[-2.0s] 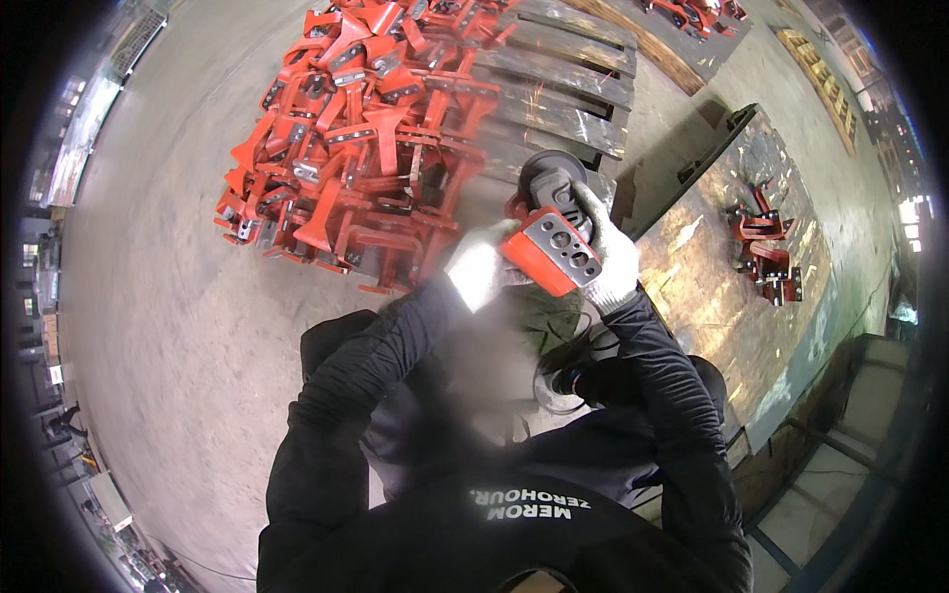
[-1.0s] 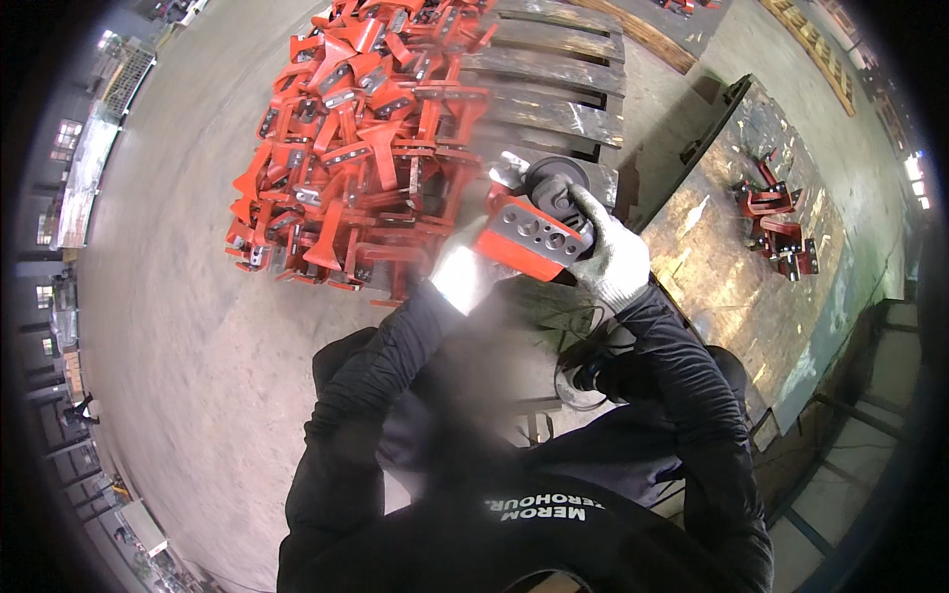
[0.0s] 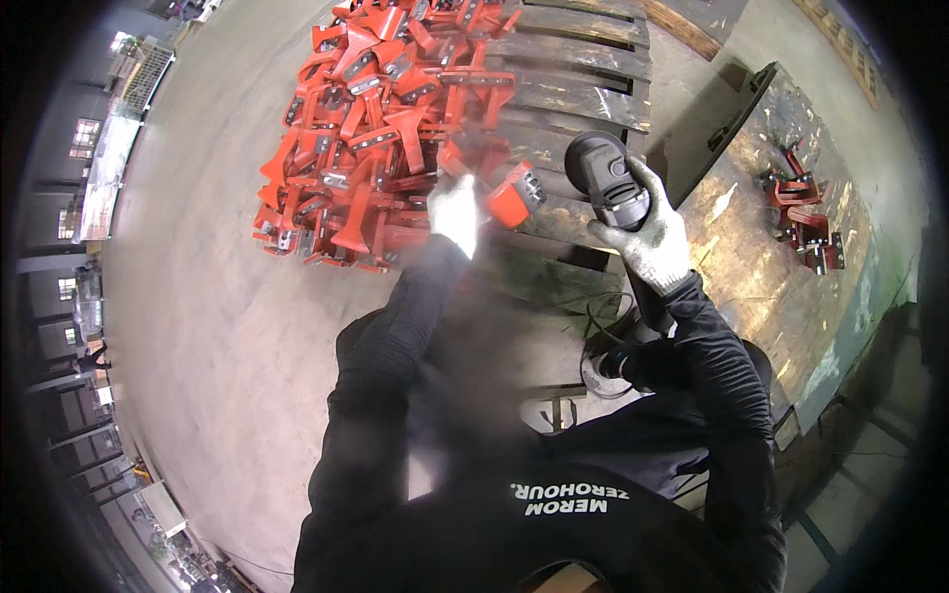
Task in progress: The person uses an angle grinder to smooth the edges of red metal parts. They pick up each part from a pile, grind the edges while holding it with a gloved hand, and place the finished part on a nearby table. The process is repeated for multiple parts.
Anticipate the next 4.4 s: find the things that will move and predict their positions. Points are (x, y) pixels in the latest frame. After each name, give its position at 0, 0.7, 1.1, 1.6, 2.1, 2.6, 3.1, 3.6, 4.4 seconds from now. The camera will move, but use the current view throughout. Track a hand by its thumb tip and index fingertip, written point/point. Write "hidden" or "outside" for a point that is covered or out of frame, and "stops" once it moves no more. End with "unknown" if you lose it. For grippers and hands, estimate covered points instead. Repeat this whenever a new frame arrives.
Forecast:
black angle grinder: (620, 200) (601, 213) (609, 231) (623, 240) (588, 204) (589, 214) (598, 220) (599, 221) (632, 225)
red metal bracket: (489, 178) (491, 182) (498, 188) (490, 174) (508, 192) (506, 179) (498, 176) (489, 172) (537, 186)
left hand: (469, 174)/(472, 170) (474, 176)/(475, 169) (477, 177)/(490, 175) (455, 169)/(476, 160) (503, 173)/(518, 176) (484, 176)/(504, 175) (464, 172)/(485, 172) (465, 164)/(487, 167) (541, 201)/(510, 173)
right hand: (598, 226)/(631, 161) (582, 252)/(608, 176) (587, 240)/(607, 174) (601, 238)/(621, 182) (561, 233)/(595, 163) (564, 247)/(593, 176) (578, 255)/(608, 190) (579, 258)/(606, 182) (608, 231)/(642, 192)

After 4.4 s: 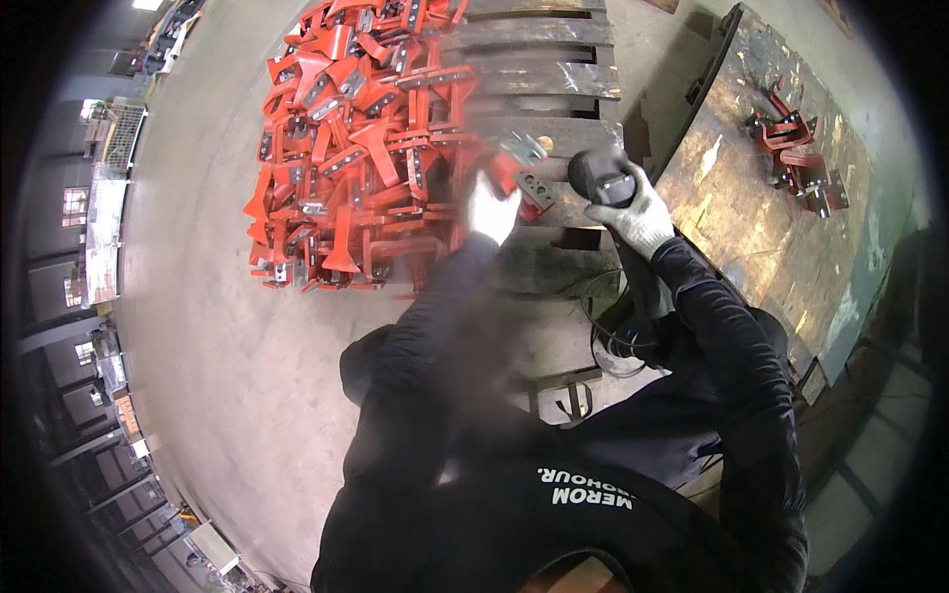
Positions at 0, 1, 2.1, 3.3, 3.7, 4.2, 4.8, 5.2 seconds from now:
black angle grinder: (615, 200) (588, 215) (585, 215) (567, 199) (564, 203) (559, 192) (545, 213) (570, 206)
red metal bracket: (515, 176) (493, 190) (513, 190) (505, 186) (505, 186) (521, 178) (512, 184) (510, 184)
left hand: (521, 191)/(485, 167) (512, 201)/(498, 183) (521, 193)/(510, 182) (524, 193)/(512, 175) (517, 196)/(504, 179) (519, 196)/(508, 176) stops
right hand: (591, 211)/(621, 163) (550, 193)/(549, 180) (569, 241)/(595, 197) (551, 218)/(565, 170) (537, 192)/(548, 152) (541, 182)/(544, 154) (547, 237)/(555, 193) (561, 232)/(570, 184)

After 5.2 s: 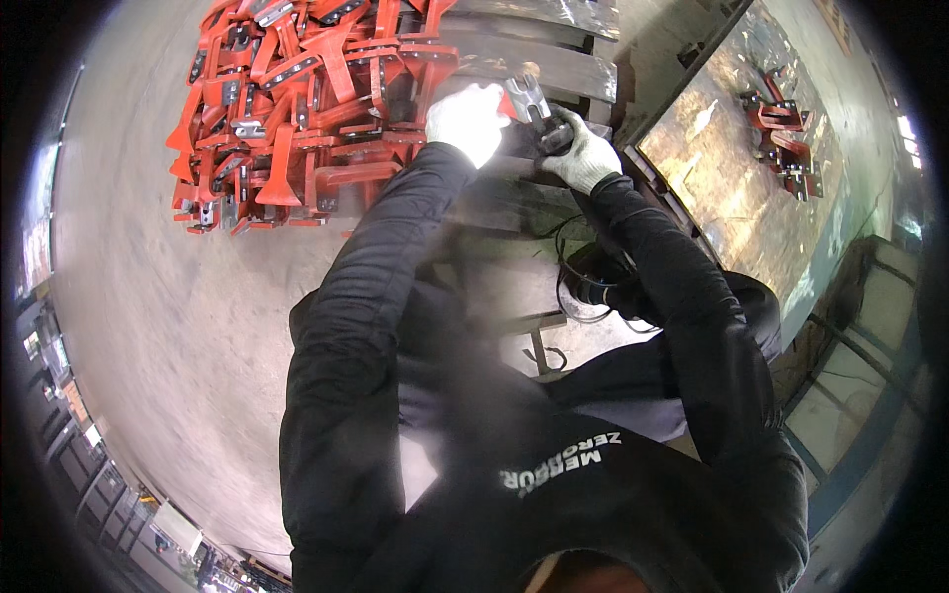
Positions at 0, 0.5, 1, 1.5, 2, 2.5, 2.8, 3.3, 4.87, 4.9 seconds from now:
black angle grinder: (555, 139) (539, 124) (637, 146) (789, 166) (797, 200) (763, 170) (728, 151) (718, 148) (624, 169) (623, 163)
red metal bracket: (515, 102) (513, 103) (507, 107) (543, 140) (811, 134) stops
red metal bracket: (279, 170) (279, 170) (279, 170) (279, 170) (279, 170) (279, 170) (285, 148) (274, 129) (459, 91) (457, 86)
left hand: (503, 117)/(493, 91) (498, 122)/(489, 97) (489, 123)/(479, 95) (516, 128)/(496, 107) (769, 127)/(753, 93) (336, 141)/(307, 141) (299, 168)/(276, 164) (297, 162)/(284, 159) (432, 127)/(421, 90) (432, 126)/(424, 90)
right hand: (542, 166)/(556, 116) (537, 131)/(541, 88) (616, 115)/(646, 92) (826, 142)/(807, 118) (860, 194)/(845, 167) (818, 130)/(796, 107) (771, 96)/(747, 87) (761, 99)/(737, 91) (623, 125)/(611, 93) (622, 121)/(610, 91)

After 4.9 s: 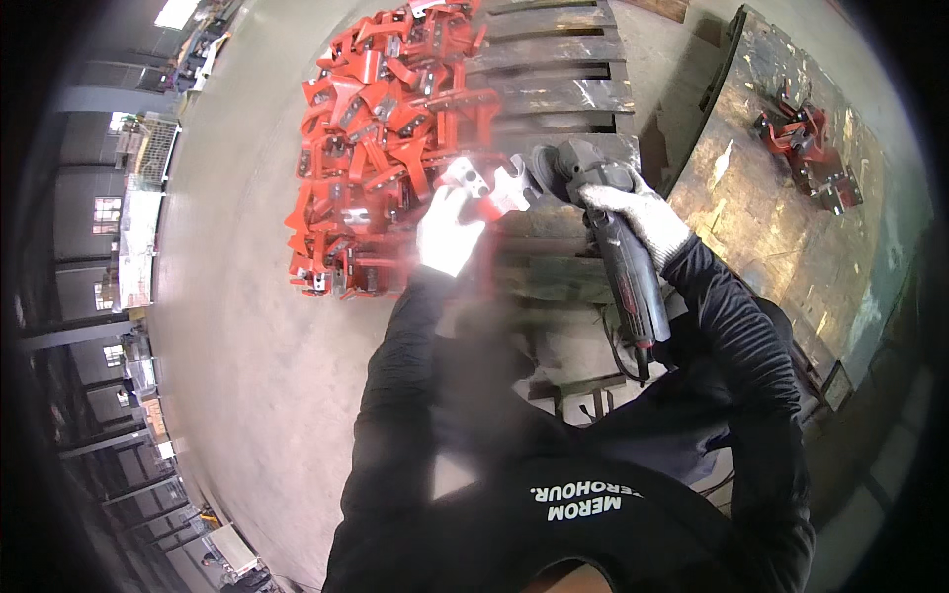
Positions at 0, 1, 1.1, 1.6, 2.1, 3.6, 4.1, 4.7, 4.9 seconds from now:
black angle grinder: (609, 227) (607, 226) (603, 224) (603, 228) (607, 230) (604, 226) (609, 235) (620, 233) (620, 248)
red metal bracket: (485, 190) (488, 177) (492, 180) (489, 177) (490, 179) (497, 189) (488, 181) (496, 183) (483, 167)
left hand: (480, 219)/(471, 192) (479, 203)/(466, 174) (484, 205)/(472, 178) (482, 200)/(470, 176) (481, 203)/(470, 177) (490, 213)/(482, 188) (481, 206)/(469, 179) (485, 209)/(475, 184) (474, 192)/(455, 173)
right hand: (592, 194)/(596, 170) (575, 217)/(599, 163) (572, 219)/(595, 162) (569, 226)/(590, 168) (573, 228)/(591, 166) (572, 224)/(592, 163) (573, 233)/(591, 171) (600, 198)/(600, 181) (597, 213)/(600, 193)

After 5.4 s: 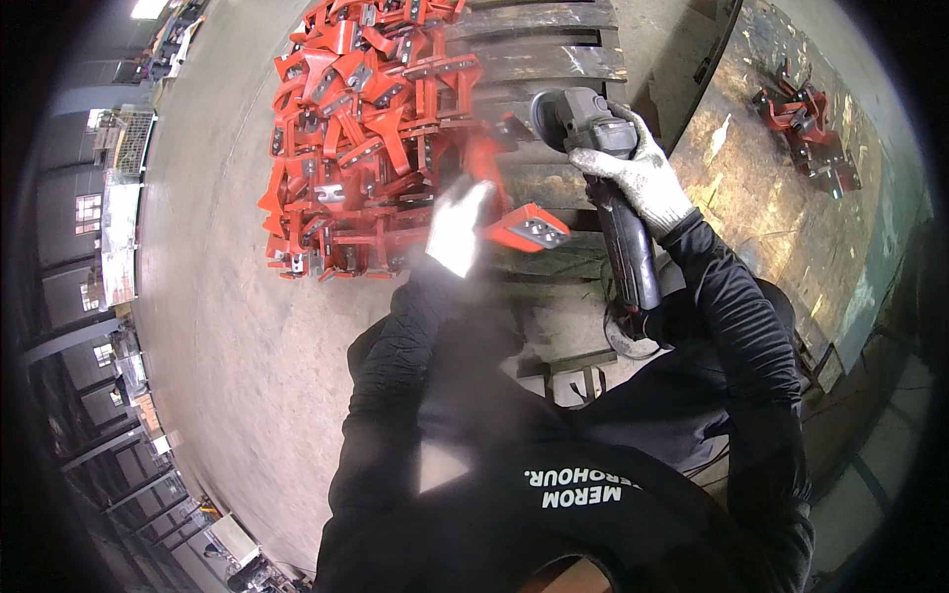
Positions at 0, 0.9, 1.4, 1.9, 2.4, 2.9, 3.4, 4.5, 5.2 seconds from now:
black angle grinder: (609, 185) (596, 152) (564, 146) (556, 145) (555, 145) (559, 147) (597, 159) (590, 201) (597, 200)
red metal bracket: (501, 196) (524, 180) (545, 190) (556, 197) (532, 185) (533, 184) (465, 160) (476, 168) (472, 149)
left hand: (485, 190)/(481, 173) (482, 177)/(508, 166) (501, 181)/(530, 175) (504, 182)/(533, 179) (484, 178)/(516, 168) (483, 179)/(510, 165) (441, 157)/(446, 152) (446, 160)/(456, 157) (433, 156)/(453, 148)
right hand: (577, 157)/(604, 114) (576, 180)/(598, 113) (568, 195)/(574, 125) (571, 194)/(570, 127) (577, 187)/(569, 126) (574, 198)/(575, 130) (574, 188)/(601, 115) (558, 205)/(574, 133) (562, 199)/(582, 132)

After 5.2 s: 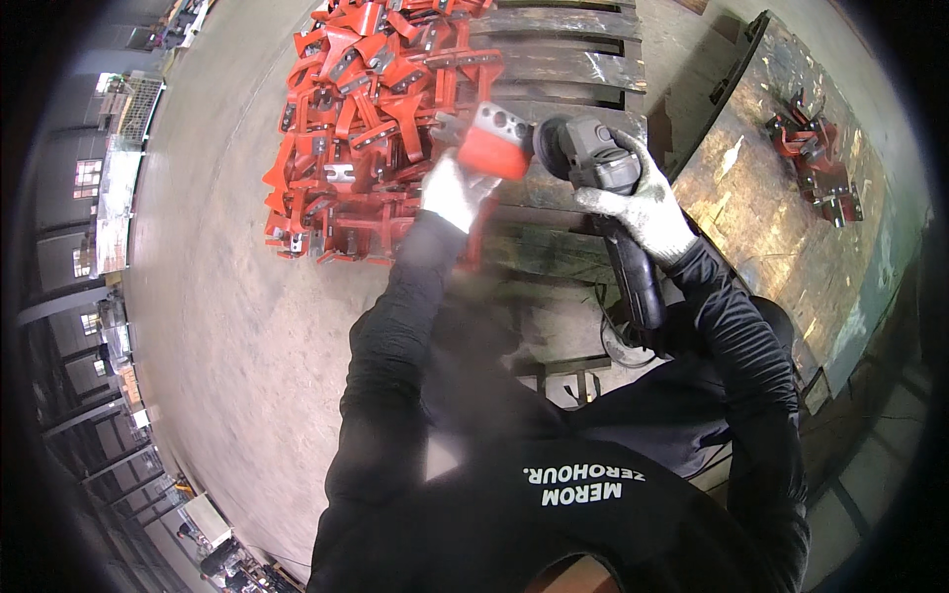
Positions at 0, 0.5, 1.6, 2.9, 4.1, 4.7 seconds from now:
black angle grinder: (614, 205) hidden (594, 180) (643, 180) (608, 217) (618, 220)
red metal bracket: (489, 144) (501, 163) (477, 141) (536, 163) (542, 173) (556, 168)
left hand: (450, 147)/(470, 141) (484, 156)/(504, 154) (444, 147)/(465, 143) (536, 177)/(501, 152) (536, 187)/(525, 160) (545, 178)/(535, 150)

